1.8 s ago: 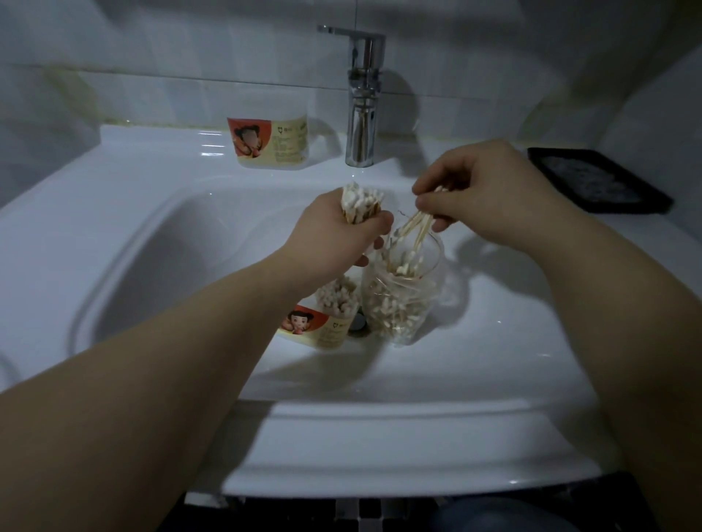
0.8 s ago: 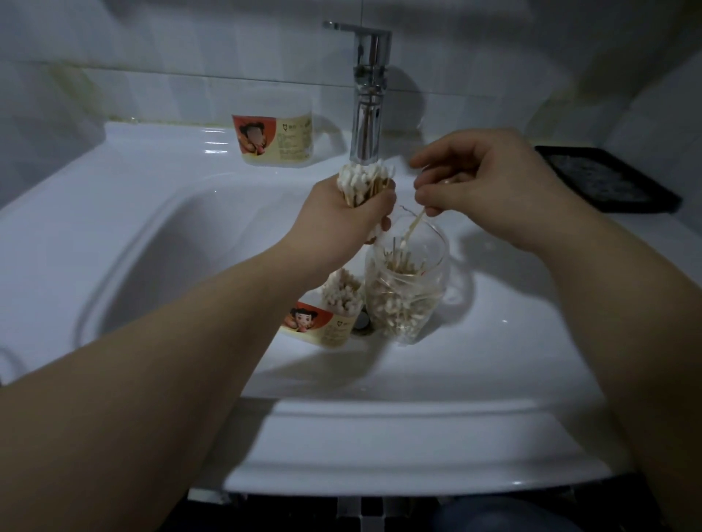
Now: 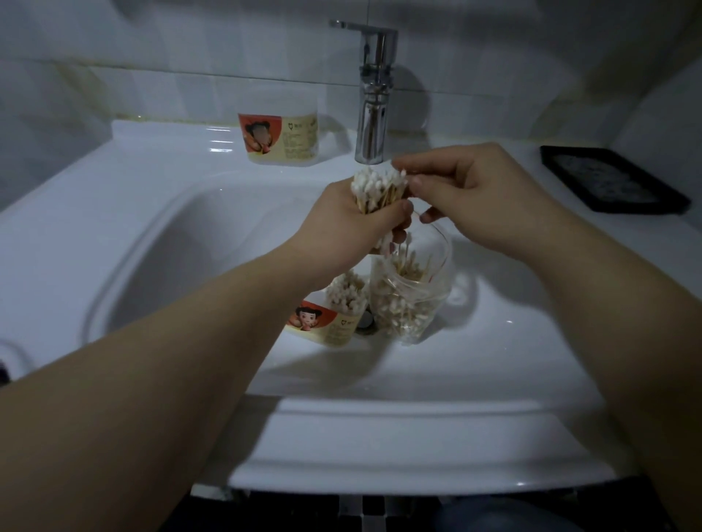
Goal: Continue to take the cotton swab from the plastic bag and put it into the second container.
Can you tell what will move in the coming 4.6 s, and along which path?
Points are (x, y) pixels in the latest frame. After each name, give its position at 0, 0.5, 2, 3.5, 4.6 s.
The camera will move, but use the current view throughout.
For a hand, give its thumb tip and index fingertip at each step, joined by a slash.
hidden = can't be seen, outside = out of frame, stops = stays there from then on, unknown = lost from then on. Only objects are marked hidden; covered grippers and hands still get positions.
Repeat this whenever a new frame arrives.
bundle of cotton swabs: (380, 199) (362, 188) (390, 217) (369, 216) (369, 225)
left hand: (404, 206)/(404, 205) (390, 175)/(385, 186) (402, 240)/(401, 221) (403, 217)/(410, 210) (405, 213)/(410, 225)
right hand: (411, 179)/(392, 152) (395, 267)/(382, 261) (414, 234)/(396, 194) (386, 204)/(381, 176) (375, 266)/(363, 145)

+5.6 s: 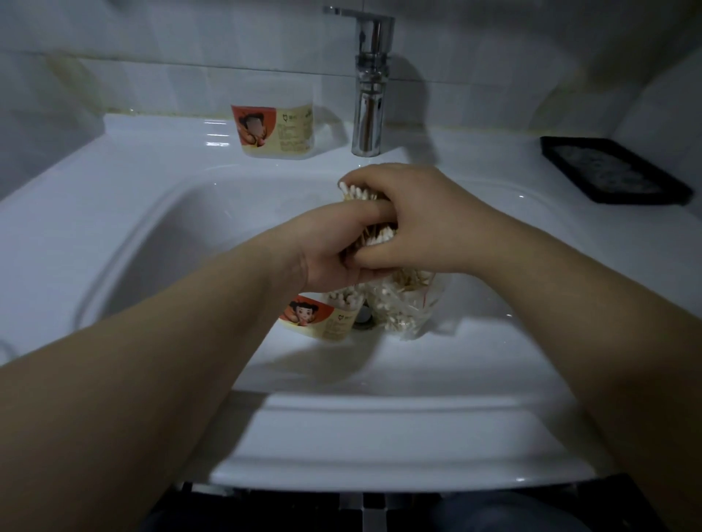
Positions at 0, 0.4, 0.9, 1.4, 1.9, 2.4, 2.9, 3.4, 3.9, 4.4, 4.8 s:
bundle of cotton swabs: (366, 222) (366, 216) (355, 208) (359, 212) (361, 210) (361, 211) (366, 214) (372, 211) (358, 196) (351, 193) (353, 197)
left hand: (399, 215)/(415, 221) (400, 204)/(409, 214) (390, 195)/(391, 205) (398, 207)/(397, 212) (393, 212)/(391, 218) (393, 216)/(387, 218) (395, 225)/(390, 229) (393, 236)/(388, 228) (385, 205)/(374, 204) (382, 199)/(379, 198) (387, 209)/(381, 200)
right hand: (352, 256)/(338, 176) (360, 265)/(347, 140) (407, 276)/(389, 267) (403, 280)/(405, 283) (397, 244)/(395, 245) (422, 241)/(394, 245) (421, 238)/(407, 239) (416, 216)/(407, 220) (427, 231)/(418, 233) (401, 233)/(413, 249) (399, 222)/(412, 238)

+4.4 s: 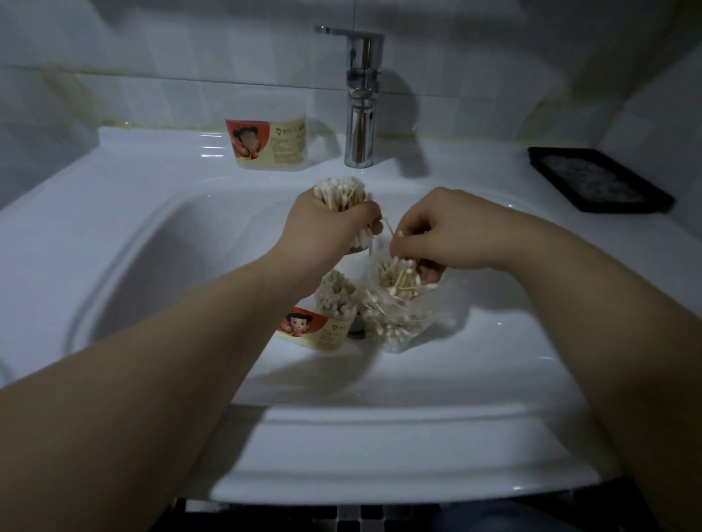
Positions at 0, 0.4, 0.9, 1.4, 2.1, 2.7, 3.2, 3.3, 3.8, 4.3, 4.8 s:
bundle of cotton swabs: (343, 205) (345, 209) (338, 193) (338, 188) (360, 195) (370, 218) (351, 204) (356, 203) (374, 215) (370, 217) (364, 215)
left hand: (374, 211)/(371, 210) (379, 220)/(373, 212) (377, 201)/(367, 197) (378, 200)/(368, 190) (396, 223)/(386, 215) (393, 247)/(397, 238) (377, 212)/(372, 225) (391, 216)/(380, 223) (401, 243)/(398, 224) (398, 241)/(401, 218) (391, 228)/(393, 231)
right hand: (393, 244)/(404, 260) (391, 233)/(403, 249) (385, 244)/(394, 249) (409, 216)/(401, 209) (420, 208)/(413, 202) (416, 210)/(410, 199) (426, 210)/(418, 201) (417, 219)/(408, 208) (401, 233)/(388, 199) (397, 242)/(390, 197) (409, 241)/(402, 229)

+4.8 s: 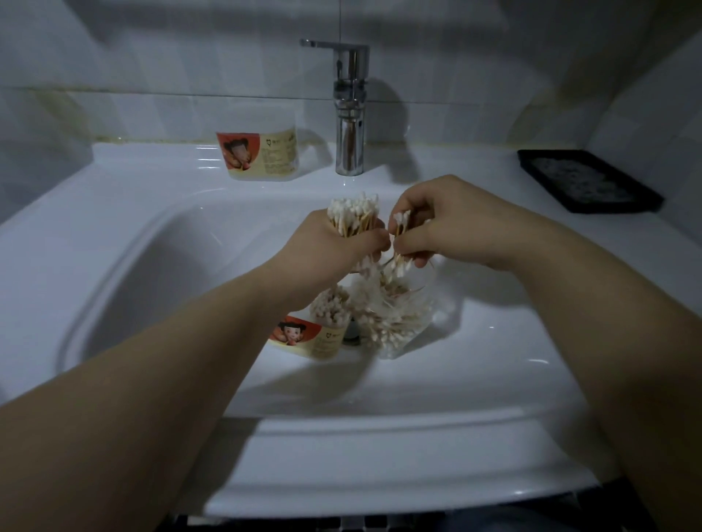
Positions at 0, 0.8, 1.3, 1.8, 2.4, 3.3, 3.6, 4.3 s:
bundle of cotton swabs: (354, 223) (360, 224) (350, 222) (351, 223) (356, 234) (347, 229) (349, 233) (337, 218)
left hand: (381, 235)/(384, 238) (390, 248)/(384, 246) (374, 235)/(377, 235) (377, 226)/(381, 229) (386, 237)/(389, 237) (377, 229)/(388, 222) (381, 234)/(387, 236) (371, 212)/(370, 214)
right hand: (399, 248)/(392, 236) (400, 211)/(399, 204) (417, 202)/(415, 201) (412, 220)/(384, 189) (395, 216)/(373, 166) (346, 283)/(343, 179) (343, 284)/(337, 181) (391, 285)/(373, 282)

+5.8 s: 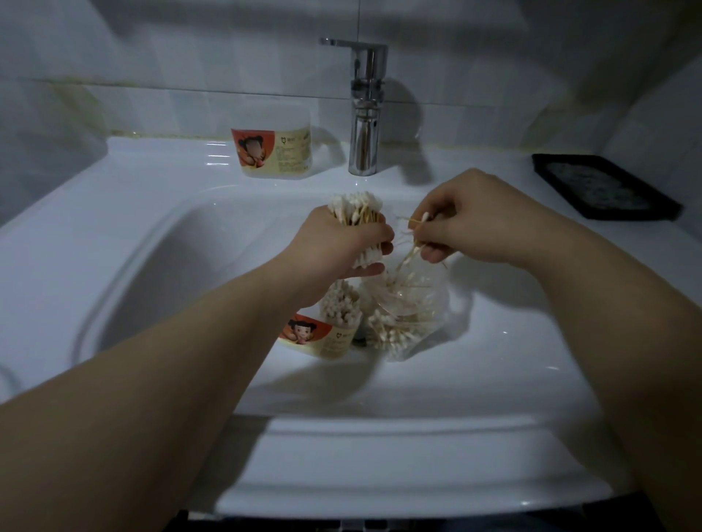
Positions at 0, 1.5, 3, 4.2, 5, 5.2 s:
bundle of cotton swabs: (359, 224) (366, 230) (364, 235) (357, 229) (364, 236) (375, 234)
left hand: (391, 233)/(385, 229) (398, 240)/(398, 230) (402, 238)/(399, 230) (390, 228)/(402, 229) (396, 237)/(413, 241) (397, 248)/(411, 238)
right hand: (416, 232)/(414, 233) (404, 230)/(402, 210) (394, 197)/(393, 195) (355, 282)/(351, 168) (355, 286)/(345, 187) (343, 244)/(345, 177)

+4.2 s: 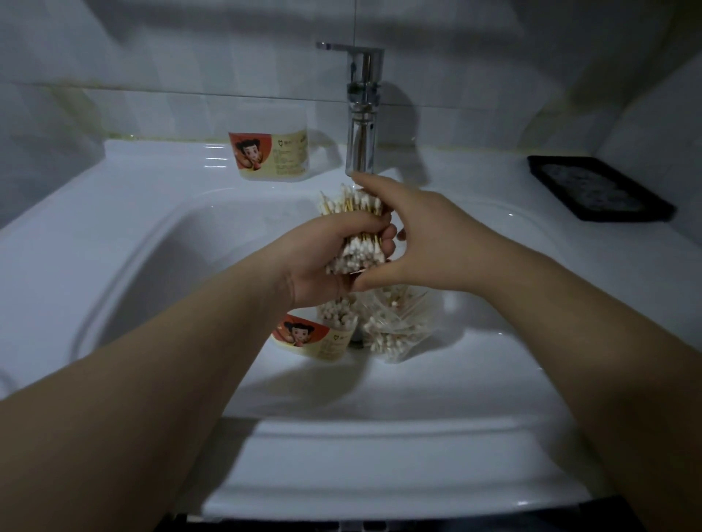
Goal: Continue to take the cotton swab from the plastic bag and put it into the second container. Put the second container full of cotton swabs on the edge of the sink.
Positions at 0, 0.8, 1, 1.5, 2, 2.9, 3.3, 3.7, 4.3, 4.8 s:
bundle of cotton swabs: (354, 231) (361, 238) (372, 237) (373, 239) (372, 245) (380, 257) (389, 225) (366, 248) (350, 228) (314, 276)
left hand: (387, 230)/(399, 231) (393, 239)/(409, 243) (393, 250)/(408, 240) (404, 257)/(407, 248) (398, 255)/(404, 250) (398, 290)/(346, 182) (330, 164)/(371, 187) (323, 173)/(384, 203) (262, 181)/(283, 177) (293, 249)/(297, 263)
right hand: (352, 284)/(348, 171) (352, 288)/(341, 189) (340, 247)/(342, 180) (366, 204)/(343, 168) (356, 216)/(338, 189) (366, 219)/(379, 251) (405, 179)/(408, 210) (364, 179)/(346, 211) (350, 171)/(358, 209) (298, 239)/(320, 252)

